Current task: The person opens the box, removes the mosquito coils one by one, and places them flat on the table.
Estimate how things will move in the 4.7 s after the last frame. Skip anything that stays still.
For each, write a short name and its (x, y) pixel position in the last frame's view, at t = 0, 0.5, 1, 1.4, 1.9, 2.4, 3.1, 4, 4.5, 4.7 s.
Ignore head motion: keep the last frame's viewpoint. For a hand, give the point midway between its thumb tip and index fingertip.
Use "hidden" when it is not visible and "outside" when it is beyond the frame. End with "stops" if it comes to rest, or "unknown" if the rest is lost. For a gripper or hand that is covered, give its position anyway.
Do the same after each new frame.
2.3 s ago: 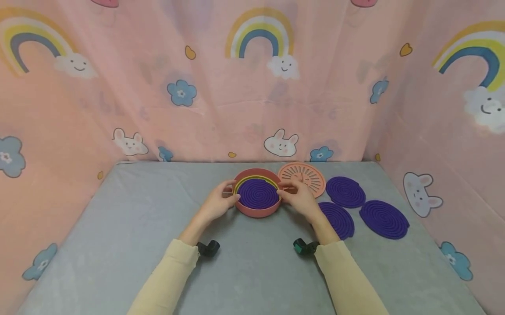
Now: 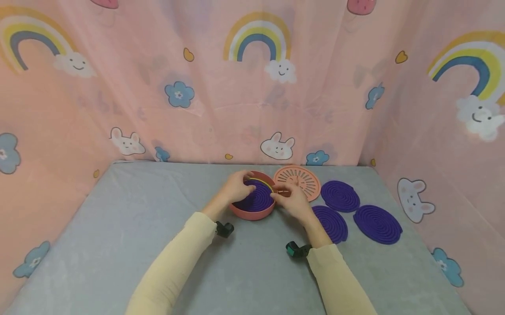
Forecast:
purple spiral mosquito coil: (253, 196) (252, 195) (252, 195) (244, 190) (217, 184) (187, 181) (156, 191) (153, 196) stops
left hand: (262, 180) (256, 180) (255, 185) (245, 181) (217, 176) (186, 174) (154, 185) (148, 189) (176, 181) (190, 179)

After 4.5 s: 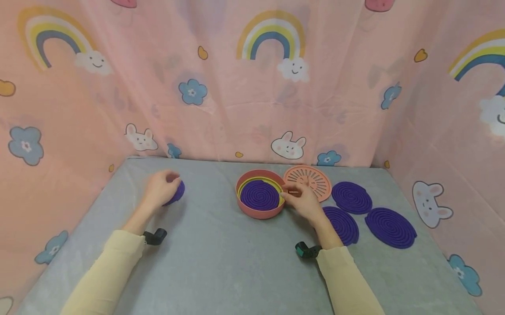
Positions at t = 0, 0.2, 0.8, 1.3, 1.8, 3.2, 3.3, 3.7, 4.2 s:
purple spiral mosquito coil: (260, 196) (260, 196) (260, 196) (260, 196) (260, 196) (261, 193) (261, 193) (262, 193) (260, 184)
left hand: (187, 177) (201, 176) (237, 175) (260, 174) (269, 175) (269, 178) (268, 178) (269, 181) (264, 171)

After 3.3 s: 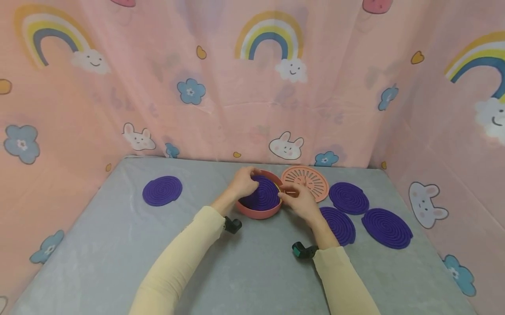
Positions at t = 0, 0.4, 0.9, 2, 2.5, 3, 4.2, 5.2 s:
purple spiral mosquito coil: (259, 193) (260, 193) (257, 184) (212, 171) (205, 184) stops
left hand: (266, 178) (267, 181) (262, 171) (211, 161) (205, 174) (205, 178) (239, 172) (268, 182)

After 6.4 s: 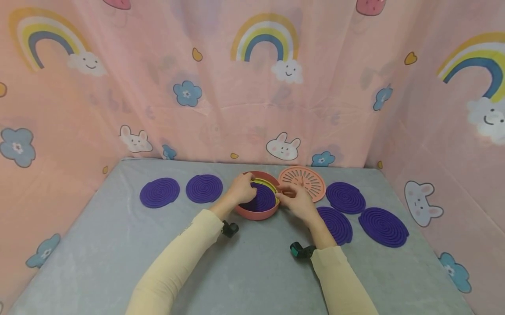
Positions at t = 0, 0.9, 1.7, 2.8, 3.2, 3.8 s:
purple spiral mosquito coil: (256, 197) (257, 195) (252, 192) (208, 192) (190, 204) (177, 219)
left hand: (262, 184) (260, 182) (254, 178) (205, 180) (187, 193) (173, 208)

